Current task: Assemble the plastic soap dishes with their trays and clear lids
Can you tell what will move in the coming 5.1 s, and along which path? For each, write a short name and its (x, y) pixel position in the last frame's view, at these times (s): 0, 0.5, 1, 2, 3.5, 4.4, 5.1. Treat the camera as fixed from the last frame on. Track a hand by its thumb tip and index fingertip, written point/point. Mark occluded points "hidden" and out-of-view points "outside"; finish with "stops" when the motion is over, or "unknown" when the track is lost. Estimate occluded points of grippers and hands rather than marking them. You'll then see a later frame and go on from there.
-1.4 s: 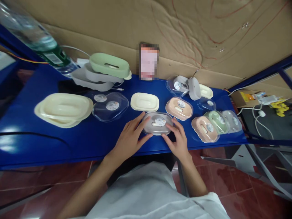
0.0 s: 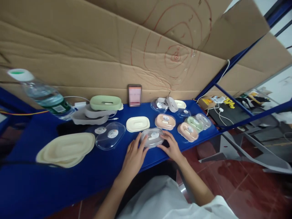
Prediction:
grey soap dish tray with clear lid: (152, 137) (151, 138) (156, 138) (153, 142) (175, 132) (160, 138) (192, 105)
left hand: (147, 148)/(148, 136) (146, 154)/(147, 140) (146, 155)/(145, 141) (143, 163)/(141, 150) (152, 148)/(155, 134) (151, 147)/(153, 132) (136, 133)/(140, 130)
right hand: (159, 147)/(160, 137) (163, 151)/(161, 142) (165, 143)/(162, 140) (167, 156)/(160, 139) (174, 146)/(181, 131) (163, 149)/(162, 134) (190, 108)/(196, 105)

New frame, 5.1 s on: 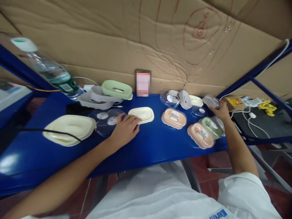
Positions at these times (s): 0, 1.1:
cream soap dish base: (141, 115) (144, 122)
left hand: (137, 125)/(142, 122) (124, 113)/(125, 106)
right hand: (208, 106)/(216, 103) (154, 140)/(149, 129)

